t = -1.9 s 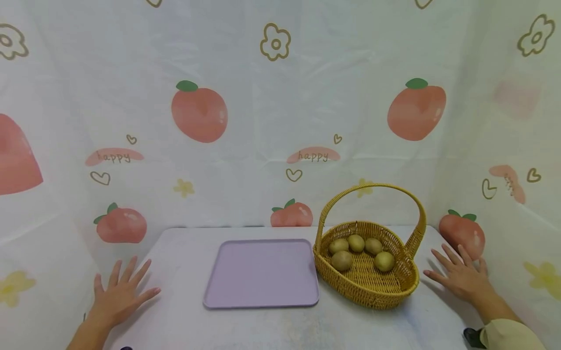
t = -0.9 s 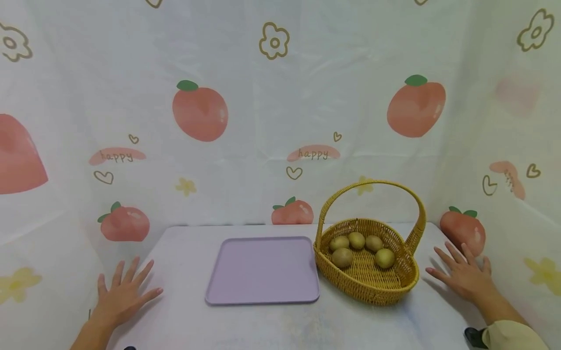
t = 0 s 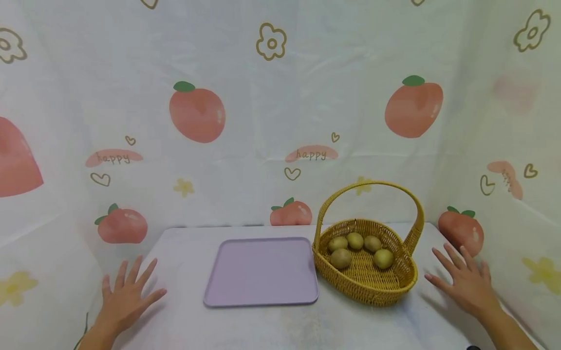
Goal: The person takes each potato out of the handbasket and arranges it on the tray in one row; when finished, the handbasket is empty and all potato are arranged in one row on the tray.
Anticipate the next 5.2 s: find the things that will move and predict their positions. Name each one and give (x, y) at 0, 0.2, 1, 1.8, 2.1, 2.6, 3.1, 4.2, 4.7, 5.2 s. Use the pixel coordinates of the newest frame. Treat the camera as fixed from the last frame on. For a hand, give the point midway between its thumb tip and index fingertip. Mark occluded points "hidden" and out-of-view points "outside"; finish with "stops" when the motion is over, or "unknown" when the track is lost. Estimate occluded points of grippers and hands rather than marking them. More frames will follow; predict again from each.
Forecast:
yellow-brown potato: (341, 259) (341, 259) (341, 259) (341, 259) (341, 259) (341, 260) (344, 255) (316, 251) (280, 260) (245, 273)
left hand: (154, 276) (157, 276) (173, 257) (199, 253) (209, 267) (210, 279) (210, 282) stops
right hand: (432, 262) (430, 264) (408, 244) (348, 238) (337, 249) (338, 269) (341, 261) (312, 253) (273, 264) (238, 278)

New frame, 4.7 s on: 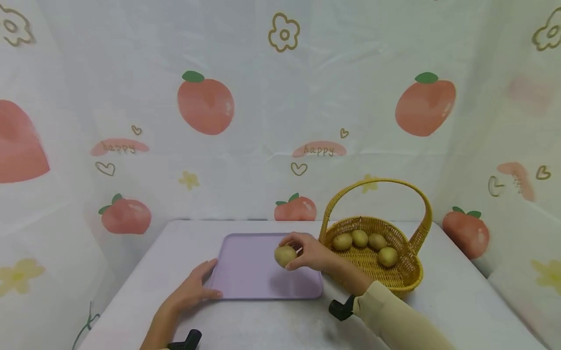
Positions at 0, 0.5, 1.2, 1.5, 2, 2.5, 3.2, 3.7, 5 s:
yellow-brown potato: (286, 256) (250, 268) (223, 271) stops
right hand: (280, 259) (243, 271) (216, 272) (219, 273) (231, 276) (254, 270) (303, 263) (338, 235) (336, 247)

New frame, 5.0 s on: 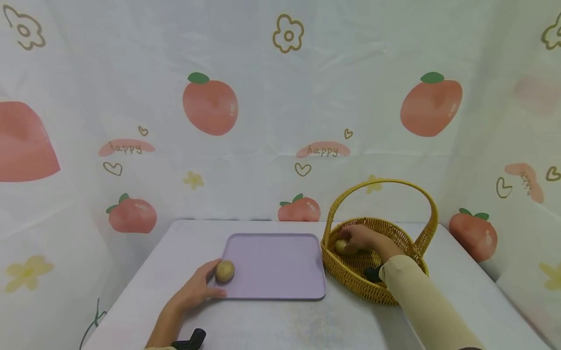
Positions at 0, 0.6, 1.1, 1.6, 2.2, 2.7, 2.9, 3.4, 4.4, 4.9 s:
yellow-brown potato: (343, 246) (345, 238) (353, 229) (351, 240) (338, 248) (315, 257) (301, 259) (266, 266) (244, 272) (244, 270)
right hand: (340, 248) (341, 241) (347, 229) (345, 243) (332, 250) (307, 260) (294, 262) (259, 269) (239, 268) (239, 270)

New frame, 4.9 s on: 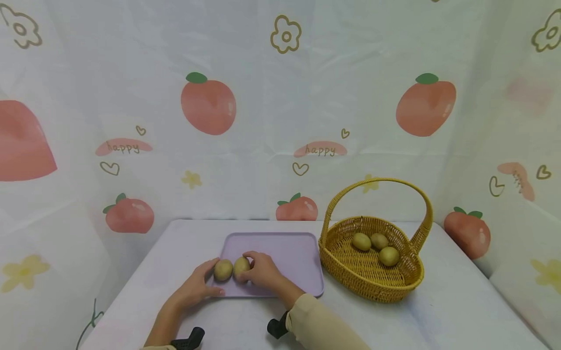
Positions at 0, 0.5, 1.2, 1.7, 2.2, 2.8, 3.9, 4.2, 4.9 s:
yellow-brown potato: (361, 241) (361, 241) (361, 241) (361, 241) (361, 241) (361, 241) (356, 236) (355, 234) (341, 244)
right hand: (237, 269) (240, 269) (265, 258) (303, 244) (333, 238) (345, 231) (351, 241) (350, 238) (335, 249)

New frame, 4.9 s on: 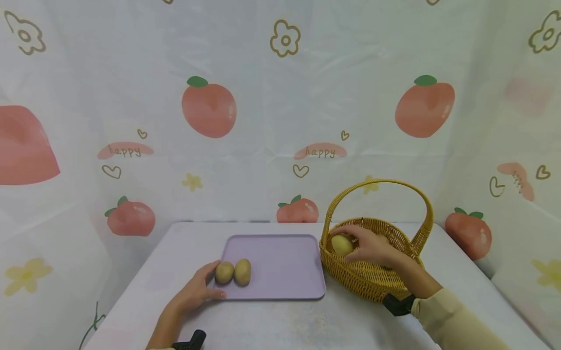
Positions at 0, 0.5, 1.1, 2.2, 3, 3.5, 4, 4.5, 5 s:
yellow-brown potato: (342, 245) (312, 253) (279, 263) (261, 273) stops
right hand: (336, 250) (304, 256) (272, 265) (255, 277) (259, 273) (281, 266) (314, 249) (346, 231) (361, 224)

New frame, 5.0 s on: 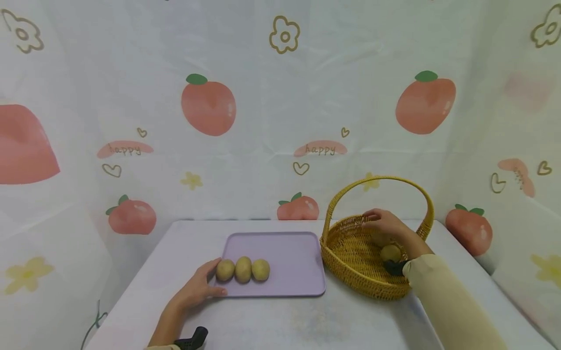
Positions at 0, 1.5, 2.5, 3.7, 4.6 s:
yellow-brown potato: (380, 238) (360, 233) (325, 247) (278, 269) (278, 269)
right hand: (362, 221) (353, 234) (316, 250) (272, 271) (285, 263)

